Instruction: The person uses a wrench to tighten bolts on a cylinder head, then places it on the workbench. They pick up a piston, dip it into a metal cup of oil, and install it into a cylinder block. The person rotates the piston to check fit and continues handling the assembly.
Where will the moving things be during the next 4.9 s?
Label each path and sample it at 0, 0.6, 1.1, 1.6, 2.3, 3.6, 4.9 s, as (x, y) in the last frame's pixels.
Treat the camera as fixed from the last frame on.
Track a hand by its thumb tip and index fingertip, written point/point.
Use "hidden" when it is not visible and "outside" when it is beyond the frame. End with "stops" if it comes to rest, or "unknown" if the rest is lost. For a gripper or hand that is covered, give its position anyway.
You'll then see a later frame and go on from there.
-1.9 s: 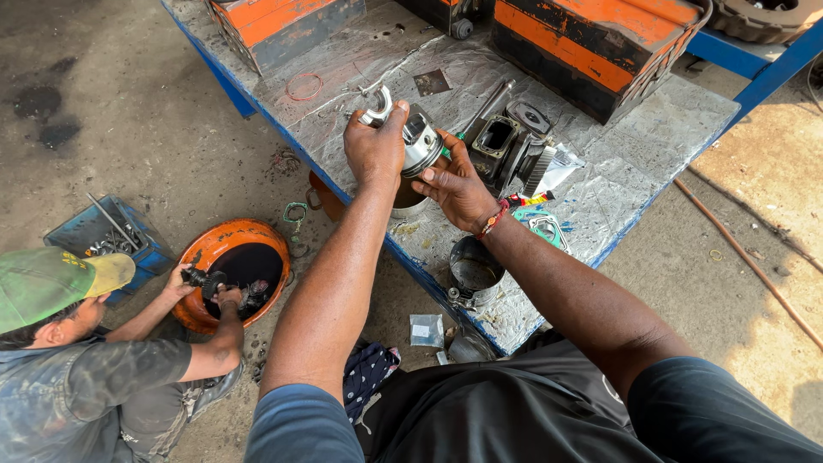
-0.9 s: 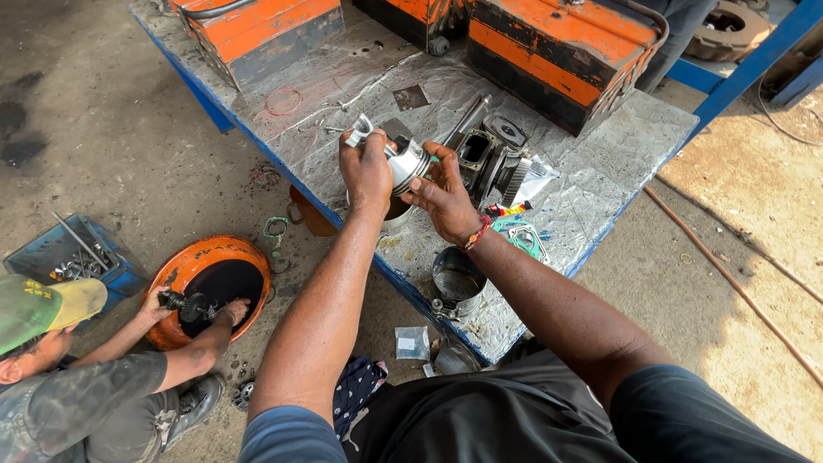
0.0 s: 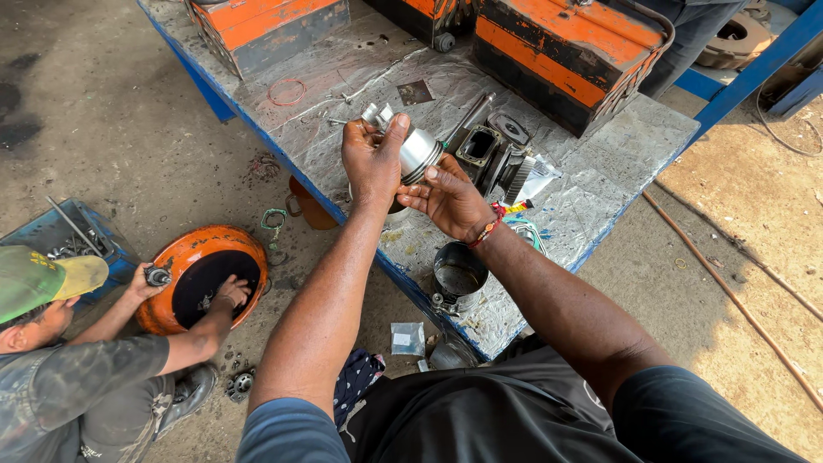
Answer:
silver piston with connecting rod: (410, 149) (411, 144) (412, 142) (405, 140) (418, 143) (425, 159) (429, 158)
left hand: (401, 118)/(380, 129) (398, 112)/(376, 132) (394, 108)/(376, 128) (389, 107)/(374, 131) (398, 119)/(385, 117) (405, 127)/(395, 126) (408, 125)/(397, 125)
right hand: (431, 169)/(420, 155) (412, 185)/(433, 136) (404, 186)/(443, 126) (417, 177)/(434, 131) (438, 177)/(444, 133) (434, 188)/(455, 121) (435, 195)/(449, 131)

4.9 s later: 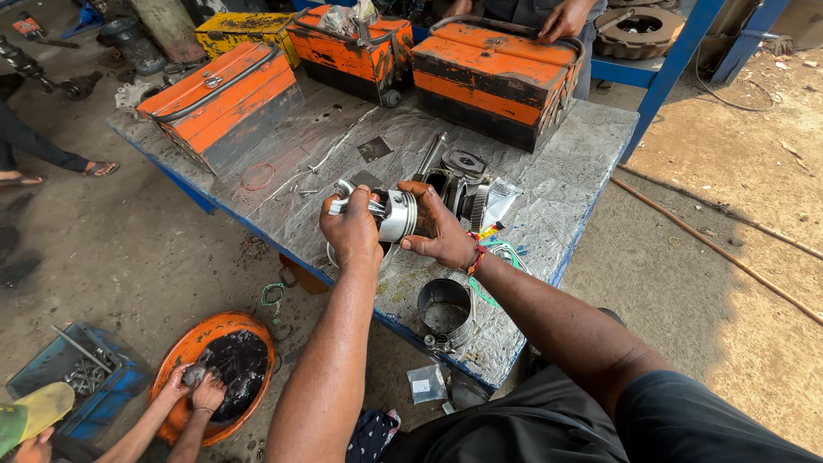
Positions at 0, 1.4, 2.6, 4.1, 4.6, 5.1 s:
silver piston with connecting rod: (388, 213) (389, 223) (399, 237) (403, 238) stops
left hand: (362, 189)/(354, 190) (364, 198)/(360, 201) (342, 228)/(369, 216) (354, 201)/(372, 202) (354, 229)/(379, 216) (353, 223)/(377, 213)
right hand: (400, 245)/(400, 186) (402, 257)/(410, 192) (410, 286)/(432, 208) (410, 265)/(428, 204) (416, 262)/(425, 202) (407, 282)/(424, 215)

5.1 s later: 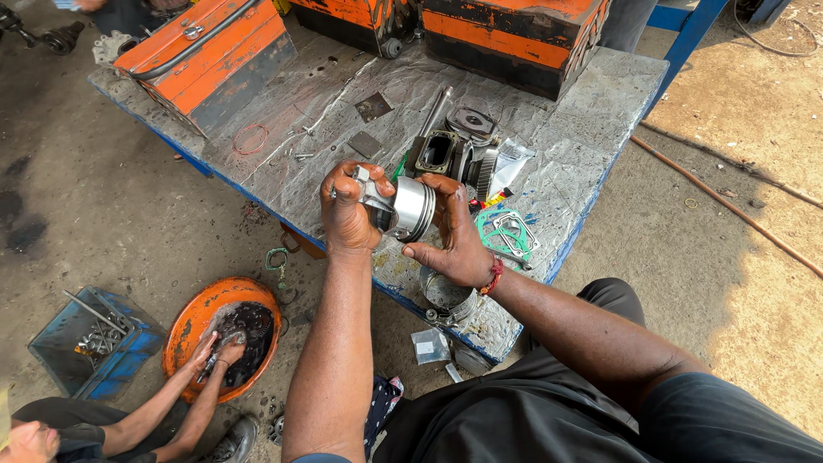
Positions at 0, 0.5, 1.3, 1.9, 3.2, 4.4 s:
silver piston with connecting rod: (403, 208) (413, 219) (431, 256) (445, 268) (440, 273) (432, 273)
left hand: (344, 192)/(371, 176) (391, 176)/(396, 177) (434, 218)/(434, 220) (450, 229)/(457, 242) (434, 245)/(430, 246) (410, 278)/(397, 247)
right hand: (406, 253)/(424, 178) (438, 230)/(438, 177) (459, 237)/(456, 214) (470, 238)/(462, 224) (445, 283)/(458, 261) (475, 254)/(466, 246)

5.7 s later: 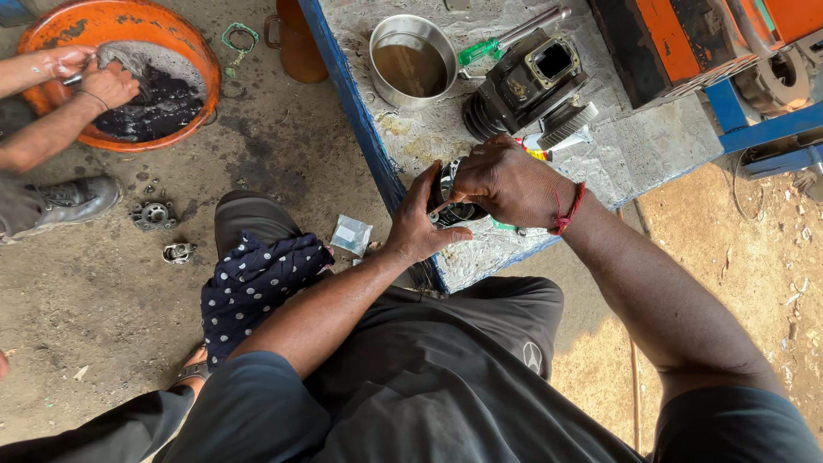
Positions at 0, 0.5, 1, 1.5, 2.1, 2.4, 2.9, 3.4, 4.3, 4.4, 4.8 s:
silver piston with connecting rod: (453, 186) (453, 186) (453, 186) (453, 186) (453, 186) (453, 186) (461, 181) (470, 175) hidden hidden hidden
dark steel piston ring compressor sleeve: (457, 199) (449, 202) (459, 198) (467, 192) (467, 185) (468, 185) (441, 206) (466, 185) (455, 195) stops
small L-shaped metal key wrench: (441, 208) (444, 205) (447, 202) (454, 195) (457, 202) (455, 204) (457, 190) (459, 178) (451, 181) (451, 186) (459, 181)
left hand: (471, 238)/(435, 162) (470, 236)/(433, 160) (465, 227)/(431, 176) (463, 225)/(431, 198) (466, 222)/(432, 196) (466, 223)/(436, 197) (467, 225)/(436, 194) (466, 221)/(435, 191) (469, 214)/(443, 184) stops
right hand: (462, 211)/(455, 203) (471, 210)/(446, 208) (458, 209)/(461, 181) (471, 197)/(464, 169) (473, 218)/(479, 197) (501, 228)/(464, 204) (449, 221)/(451, 195) (472, 142)/(468, 140) (461, 164)/(454, 159) (460, 174)/(453, 174) (493, 223)/(466, 187)

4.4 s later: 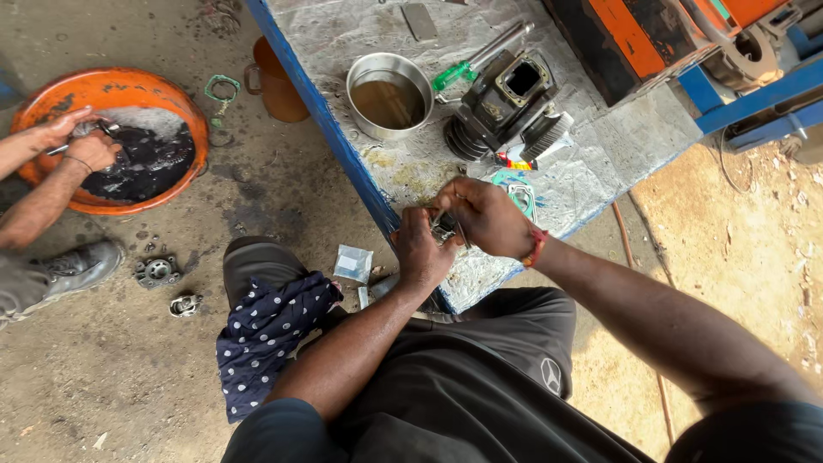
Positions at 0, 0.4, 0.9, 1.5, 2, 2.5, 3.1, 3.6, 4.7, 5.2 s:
silver piston with connecting rod: hidden hidden hidden hidden (498, 191) (498, 192) (489, 193) (497, 194) (499, 195) (481, 203)
dark steel piston ring compressor sleeve: (445, 225) (447, 223) (449, 220) (452, 215) (472, 199) (471, 206) (463, 208) (466, 206) (466, 210) (459, 216)
small L-shaped metal key wrench: (440, 215) (447, 210) (424, 206) (438, 181) hidden hidden hidden hidden hidden hidden
left hand: (463, 234)/(433, 211) (465, 237)/(436, 212) (471, 239)/(437, 207) (473, 230)/(440, 195) (466, 232)/(439, 197) (468, 240)/(434, 176) (471, 237)/(440, 180) (471, 241)/(439, 183) (478, 240)/(437, 195) (476, 231)/(432, 196)
right hand: (447, 203)/(440, 203) (485, 248)/(454, 217) (431, 214)/(444, 196) (430, 195)/(444, 192) (473, 130)/(477, 107) (467, 170)/(463, 163) (451, 186)/(447, 179) (457, 189)/(444, 184) (457, 193)/(472, 172) (445, 191)/(472, 149)

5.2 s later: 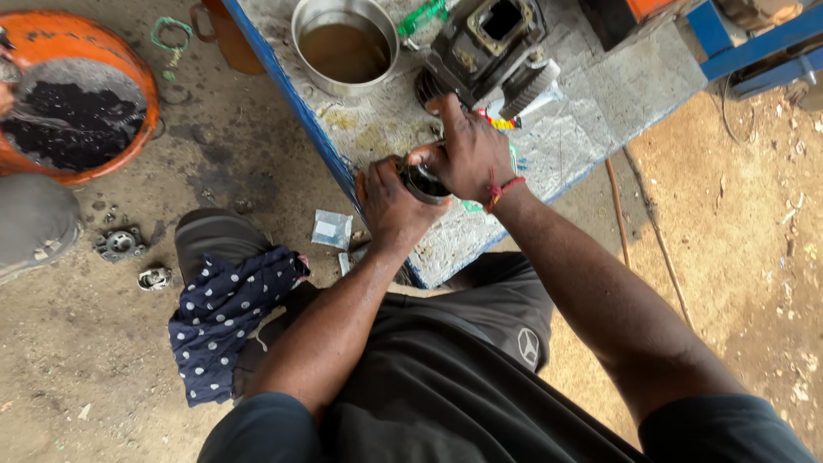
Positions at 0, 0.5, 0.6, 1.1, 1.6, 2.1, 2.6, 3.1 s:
silver piston with connecting rod: (426, 179) (436, 168) (438, 166) (449, 156) (460, 157) (402, 139) (424, 141) (428, 143)
dark steel piston ring compressor sleeve: (426, 183) (423, 175) (422, 164) (444, 161) (459, 160) (384, 122) (397, 124) (405, 128)
left hand: (447, 198)/(397, 161) (454, 195)/(399, 154) (452, 190)/(398, 150) (456, 204)/(414, 119) (470, 188)/(456, 124) (346, 104)/(373, 103) (368, 105)/(384, 102) (404, 114)/(366, 95)
right hand: (406, 157)/(436, 106) (406, 144)/(456, 105) (411, 133)/(453, 99) (485, 92)/(491, 99) (467, 167)/(468, 157) (474, 174)/(473, 157) (462, 170)/(468, 147) (457, 171)/(458, 143)

